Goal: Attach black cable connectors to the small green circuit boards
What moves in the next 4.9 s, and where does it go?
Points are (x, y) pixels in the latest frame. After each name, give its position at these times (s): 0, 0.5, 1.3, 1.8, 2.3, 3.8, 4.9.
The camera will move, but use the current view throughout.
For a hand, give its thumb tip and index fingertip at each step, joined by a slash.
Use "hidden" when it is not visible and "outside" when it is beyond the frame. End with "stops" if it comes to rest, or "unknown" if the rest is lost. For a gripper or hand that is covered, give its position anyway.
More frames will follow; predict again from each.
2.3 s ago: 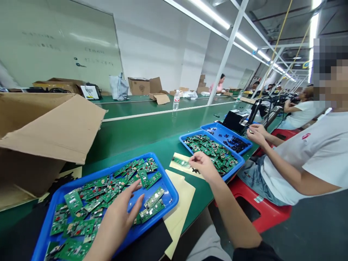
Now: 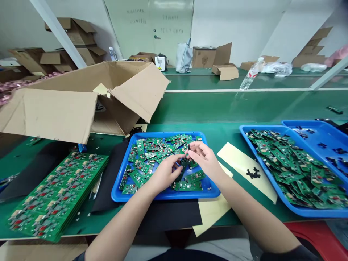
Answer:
small green circuit board: (183, 162) (178, 157) (182, 159) (183, 165) (167, 157) (171, 162) (178, 174)
thin black adhesive strip: (189, 147) (187, 149) (190, 146) (191, 151) (182, 163) (189, 162) (185, 164)
left hand: (181, 168)/(187, 157) (182, 166)/(179, 148) (180, 165)/(182, 154) (184, 161)/(187, 163) (180, 159)/(180, 155) (181, 156)/(185, 165) (185, 165)/(191, 160)
right hand: (188, 152)/(190, 147) (187, 154)/(187, 148) (191, 152)/(191, 145) (187, 160)/(190, 147) (187, 164)/(182, 158) (193, 163)/(196, 170) (188, 167)/(192, 175)

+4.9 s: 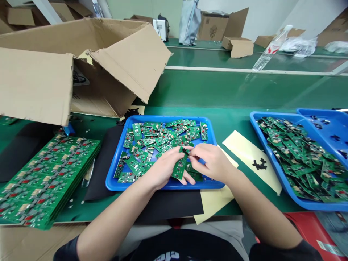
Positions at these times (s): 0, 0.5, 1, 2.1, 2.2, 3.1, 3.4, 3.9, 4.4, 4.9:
small green circuit board: (180, 165) (180, 165) (184, 161) (178, 159) (181, 160) (189, 153) (186, 165) (189, 151) (181, 144) (182, 146)
thin black adhesive strip: (188, 154) (189, 154) (191, 152) (185, 148) (188, 147) (191, 147) (191, 151) (193, 150) (191, 155) (190, 156)
left hand: (188, 154)/(195, 149) (187, 151)/(194, 150) (189, 152)/(188, 162) (184, 148)/(187, 161) (185, 149)/(193, 156) (191, 159)/(197, 153) (195, 164)/(198, 153) (192, 160)/(188, 154) (182, 150)/(180, 143) (184, 151)/(182, 143)
right hand: (191, 157)/(195, 166) (191, 157)/(193, 164) (195, 153)/(199, 161) (188, 152)/(199, 125) (192, 149)/(206, 120) (193, 153)/(193, 155) (193, 151)/(194, 153) (196, 152)/(196, 155) (204, 148)/(194, 152) (192, 162)/(195, 169)

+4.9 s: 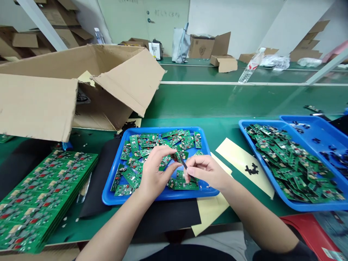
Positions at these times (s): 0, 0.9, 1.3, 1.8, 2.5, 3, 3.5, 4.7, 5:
small green circuit board: (177, 156) (186, 167) (182, 174) (184, 168) (185, 164) (176, 154) (181, 158) (184, 164) (184, 168)
thin black adhesive strip: (184, 165) (189, 166) (190, 159) (189, 158) (194, 157) (190, 159) (186, 162) hidden hidden
left hand: (179, 161)/(177, 153) (190, 179)/(187, 167) (189, 176)/(188, 169) (189, 179)/(184, 167) (188, 174)/(184, 163) (181, 163)/(175, 156) (182, 164)/(181, 156) (189, 175)/(183, 165) (190, 174)/(182, 168)
right hand: (185, 171)/(189, 178) (190, 167)/(194, 170) (192, 162)/(191, 163) (196, 159)/(192, 158) (191, 162)/(193, 166) (196, 170)/(194, 170) (188, 169)/(190, 170) (188, 170)/(190, 171) (189, 165)/(192, 169)

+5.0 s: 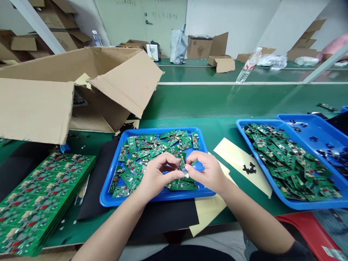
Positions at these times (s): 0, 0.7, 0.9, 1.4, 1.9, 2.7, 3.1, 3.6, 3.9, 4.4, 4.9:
small green circuit board: (181, 169) (177, 171) (179, 173) (179, 172) (182, 171) (185, 170) (184, 166) (184, 172) (185, 175) (181, 174) (178, 170)
left hand: (186, 174)/(178, 169) (183, 165)/(177, 167) (184, 166)/(178, 170) (181, 164)/(182, 168) (182, 166)/(181, 162) (184, 168)/(182, 162) (183, 167)/(181, 161) (185, 170)/(179, 166) (183, 169)/(181, 166) (182, 163)/(182, 171) (179, 160)/(181, 168)
right hand: (186, 166)/(188, 170) (185, 161)/(183, 155) (185, 161)/(182, 160) (185, 163)/(182, 148) (187, 161)/(180, 157) (187, 160)/(185, 163) (186, 163)/(185, 165) (186, 159)/(188, 158) (187, 161)/(182, 153) (190, 154)/(181, 150) (186, 150)/(185, 146)

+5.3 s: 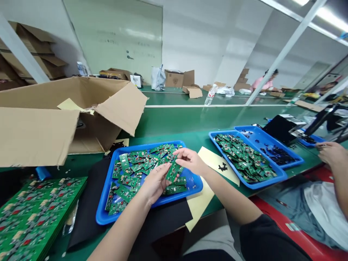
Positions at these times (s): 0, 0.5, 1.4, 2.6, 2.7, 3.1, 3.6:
black adhesive sheet with yellow backing: (162, 224) (162, 224) (163, 227) (174, 234) (174, 234) (175, 233) (167, 238)
left hand: (174, 163)/(174, 166) (175, 167)/(169, 170) (138, 247)/(128, 238) (142, 246)/(142, 258) (143, 246)/(142, 257) (143, 247)/(143, 260) (134, 244)/outside

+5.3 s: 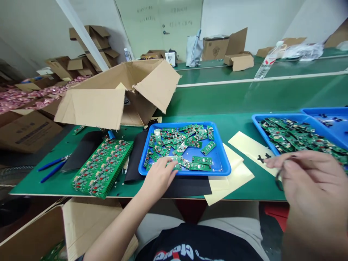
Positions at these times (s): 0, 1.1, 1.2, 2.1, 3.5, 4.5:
thin black adhesive strip: (280, 174) (199, 137) (199, 139) (196, 143) (197, 141) (199, 143)
small green circuit board: hidden (186, 150) (188, 152) (192, 153) (192, 148) (197, 145)
left hand: (175, 170)/(178, 164) (195, 138)/(196, 139) (193, 142)/(197, 139) (196, 145)/(203, 142) (197, 141)/(202, 144) (199, 145)/(198, 158)
right hand: (280, 162)/(288, 157) (206, 137)/(199, 126) (204, 139)/(199, 130) (202, 145)/(199, 149) (202, 143)/(197, 136) (204, 144)/(200, 143)

